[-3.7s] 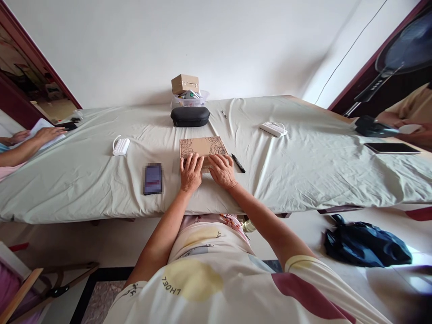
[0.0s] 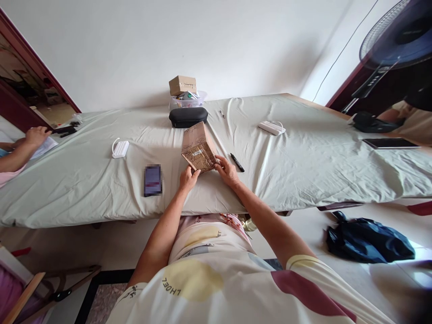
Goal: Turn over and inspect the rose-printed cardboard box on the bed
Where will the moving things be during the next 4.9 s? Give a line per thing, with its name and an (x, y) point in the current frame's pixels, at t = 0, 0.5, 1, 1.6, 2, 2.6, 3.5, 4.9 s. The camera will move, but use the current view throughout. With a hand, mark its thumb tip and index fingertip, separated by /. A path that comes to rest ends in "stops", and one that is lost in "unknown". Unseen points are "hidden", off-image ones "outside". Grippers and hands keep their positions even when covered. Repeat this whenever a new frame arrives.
rose-printed cardboard box: (199, 148) (199, 147) (198, 148) (201, 149) (203, 152) (197, 155) (198, 153) (189, 147)
left hand: (198, 170)/(196, 168) (194, 165)/(185, 157) (199, 166)/(177, 153) (189, 162)/(180, 152) unknown
right hand: (214, 164)/(213, 157) (213, 168)/(209, 162) (206, 176)/(197, 170) (224, 157)/(224, 154) (227, 157)/(229, 151) (218, 162)/(219, 158) (222, 162)/(220, 153) (193, 161)/(193, 156)

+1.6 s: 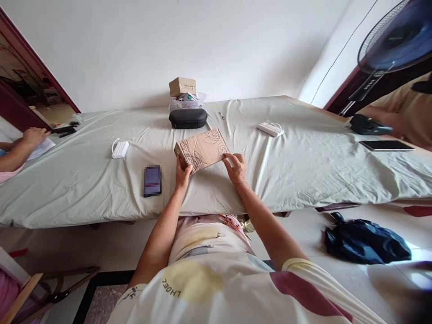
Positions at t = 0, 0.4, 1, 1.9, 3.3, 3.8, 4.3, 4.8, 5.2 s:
rose-printed cardboard box: (201, 150) (203, 153) (197, 156) (198, 153) (189, 148) (197, 149) stops
right hand: (223, 158)/(224, 155) (227, 158)/(228, 153) (217, 163)/(218, 159) (221, 163)/(220, 154) (192, 162)/(193, 157) (210, 152)/(206, 148) (208, 164)/(208, 158) (206, 166)/(206, 160) (210, 162)/(207, 160)

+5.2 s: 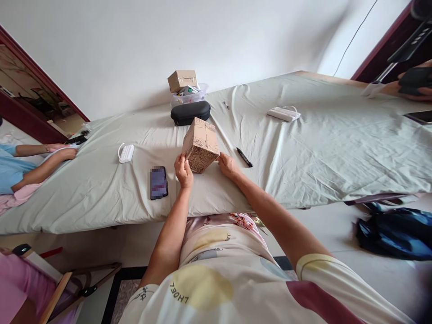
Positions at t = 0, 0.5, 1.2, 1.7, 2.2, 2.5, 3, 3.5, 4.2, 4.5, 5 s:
left hand: (185, 160)/(185, 153) (186, 160)/(186, 155) (199, 165)/(195, 157) (199, 166)/(200, 158) (192, 162)/(190, 154) (190, 161)/(185, 152) (196, 167)/(183, 156) (195, 162)/(182, 155) (197, 161)/(183, 156) (205, 161)/(185, 157) (200, 161)/(186, 156)
right hand: (217, 158)/(213, 156) (224, 157)/(220, 160) (208, 164)/(203, 158) (221, 154)/(215, 147) (226, 152)/(225, 142) (225, 151)/(228, 142) (222, 153)/(225, 155) (225, 152)/(229, 141) (225, 152)/(231, 144) (215, 157)/(230, 143) (227, 152)/(232, 144)

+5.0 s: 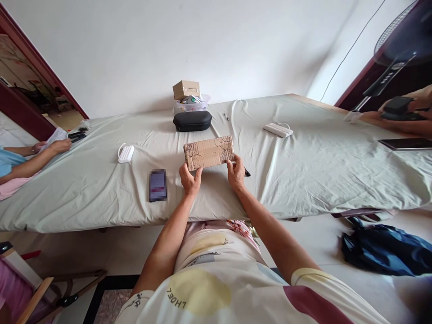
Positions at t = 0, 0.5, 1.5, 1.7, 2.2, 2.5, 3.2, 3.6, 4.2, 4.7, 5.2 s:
left hand: (200, 167)/(186, 161) (190, 166)/(186, 162) (209, 172)/(197, 159) (210, 174)/(202, 159) (212, 179)/(210, 162) (213, 181)/(213, 163) (192, 165)/(190, 163) (197, 171)/(191, 164) stops

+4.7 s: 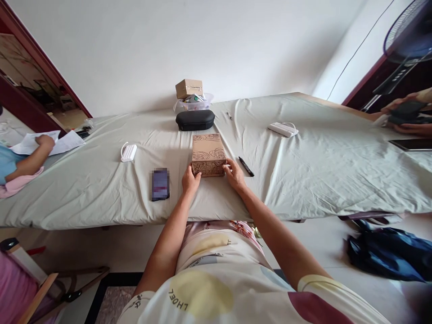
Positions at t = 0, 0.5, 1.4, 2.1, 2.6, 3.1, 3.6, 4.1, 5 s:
left hand: (198, 173)/(193, 164) (198, 172)/(193, 164) (198, 172)/(193, 166) (197, 172)/(193, 164) (197, 172)/(193, 164) (196, 168)/(193, 164) (197, 167)/(195, 158) (202, 167)/(200, 155) (206, 156)/(208, 151)
right hand: (223, 164)/(222, 159) (219, 169)/(221, 159) (219, 168)/(221, 159) (224, 172)/(221, 159) (224, 172)/(221, 158) (222, 172)/(224, 156) (228, 161)/(225, 159) (230, 162)/(227, 161) (226, 167)/(225, 172)

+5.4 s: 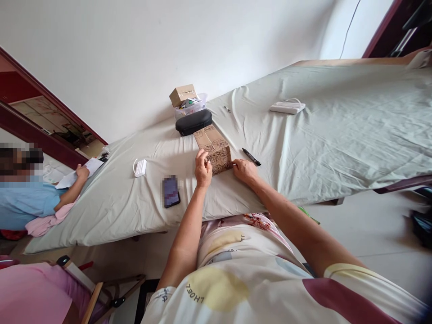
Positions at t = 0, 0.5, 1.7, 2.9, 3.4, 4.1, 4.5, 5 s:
black pen: (251, 157) (251, 157) (225, 168) (237, 133) (243, 151) stops
left hand: (207, 160)/(207, 152) (211, 166)/(201, 153) (212, 173)/(212, 176) (212, 173)/(212, 175) (208, 176)/(211, 177) (199, 206)/(202, 203) (162, 206)/(159, 206) (179, 193)/(165, 197)
right hand: (234, 165)/(231, 164) (238, 160)/(234, 156) (226, 174)/(221, 168) (241, 142)/(236, 136) (243, 156)/(240, 154) (237, 161)/(230, 156) (240, 158)/(233, 154) (241, 156)/(234, 153)

